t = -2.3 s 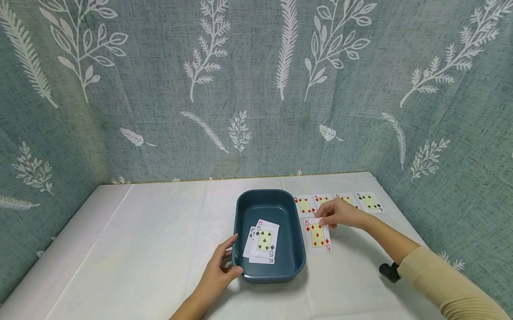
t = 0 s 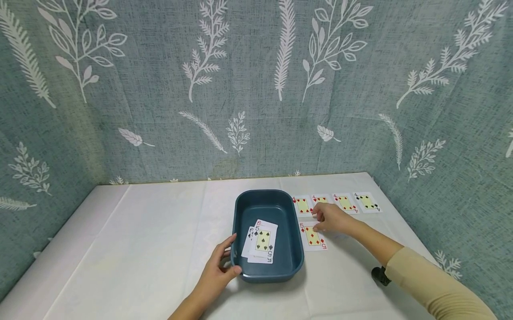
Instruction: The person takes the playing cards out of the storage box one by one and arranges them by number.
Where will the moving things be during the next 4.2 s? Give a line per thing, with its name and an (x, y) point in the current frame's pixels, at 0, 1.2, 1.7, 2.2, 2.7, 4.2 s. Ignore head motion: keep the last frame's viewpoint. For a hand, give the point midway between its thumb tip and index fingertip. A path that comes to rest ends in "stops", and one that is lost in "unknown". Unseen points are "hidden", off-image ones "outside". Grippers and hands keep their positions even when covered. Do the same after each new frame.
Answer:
right hand: (306, 220) (294, 209) (284, 207) (272, 211) (263, 215) (260, 236)

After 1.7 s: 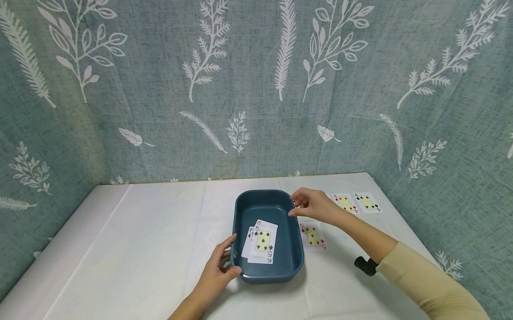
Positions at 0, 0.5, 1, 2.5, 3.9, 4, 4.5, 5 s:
right hand: (284, 207) (272, 211) (263, 216) (260, 236) (251, 227) (251, 226) (251, 224) (256, 219)

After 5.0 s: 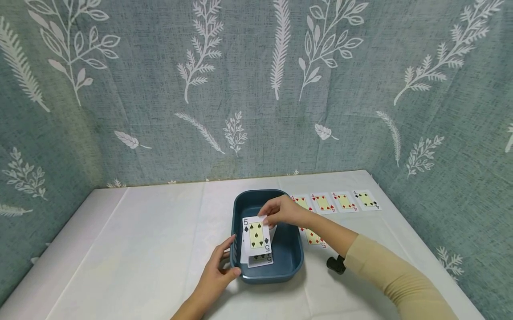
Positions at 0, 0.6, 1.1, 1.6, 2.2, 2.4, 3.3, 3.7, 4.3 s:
five of spades card: (256, 236) (272, 227) (285, 226) (303, 227) (325, 230) (330, 229) (338, 231) stops
right hand: (255, 219) (271, 211) (284, 210) (301, 211) (322, 214) (327, 213) (335, 216) (334, 216) (331, 217)

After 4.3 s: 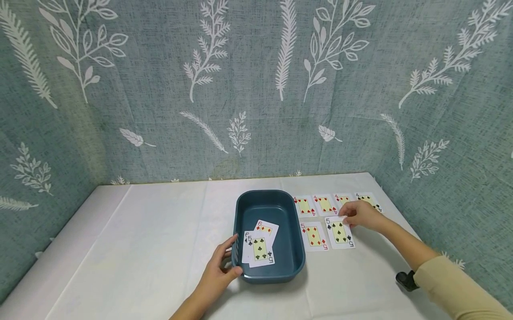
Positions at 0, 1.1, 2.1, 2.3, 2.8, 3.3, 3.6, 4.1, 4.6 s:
right hand: (333, 219) (332, 224) (316, 215) (311, 215) (298, 214) (282, 219) (273, 223) (261, 229) (257, 236)

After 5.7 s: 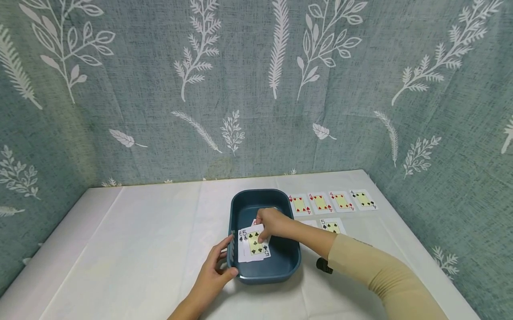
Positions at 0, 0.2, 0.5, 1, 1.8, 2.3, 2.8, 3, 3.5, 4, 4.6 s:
five of clubs card: (256, 243) (255, 242) (252, 239) (251, 230) (272, 222) (294, 220) (315, 216) (325, 219) (344, 219) (358, 223) (363, 228)
right hand: (251, 233) (251, 230) (248, 224) (249, 216) (270, 205) (291, 204) (312, 203) (322, 205) (340, 206) (353, 208) (358, 215)

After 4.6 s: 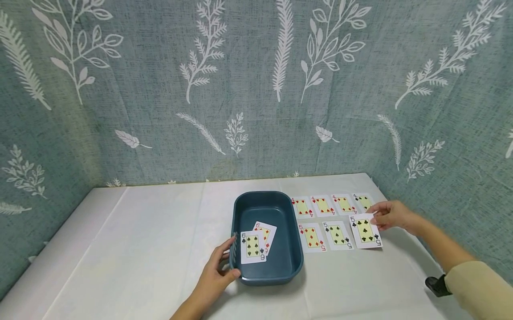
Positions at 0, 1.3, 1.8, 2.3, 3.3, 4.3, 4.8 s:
right hand: (361, 217) (358, 223) (352, 222) (329, 216) (285, 211) (254, 228) (251, 235)

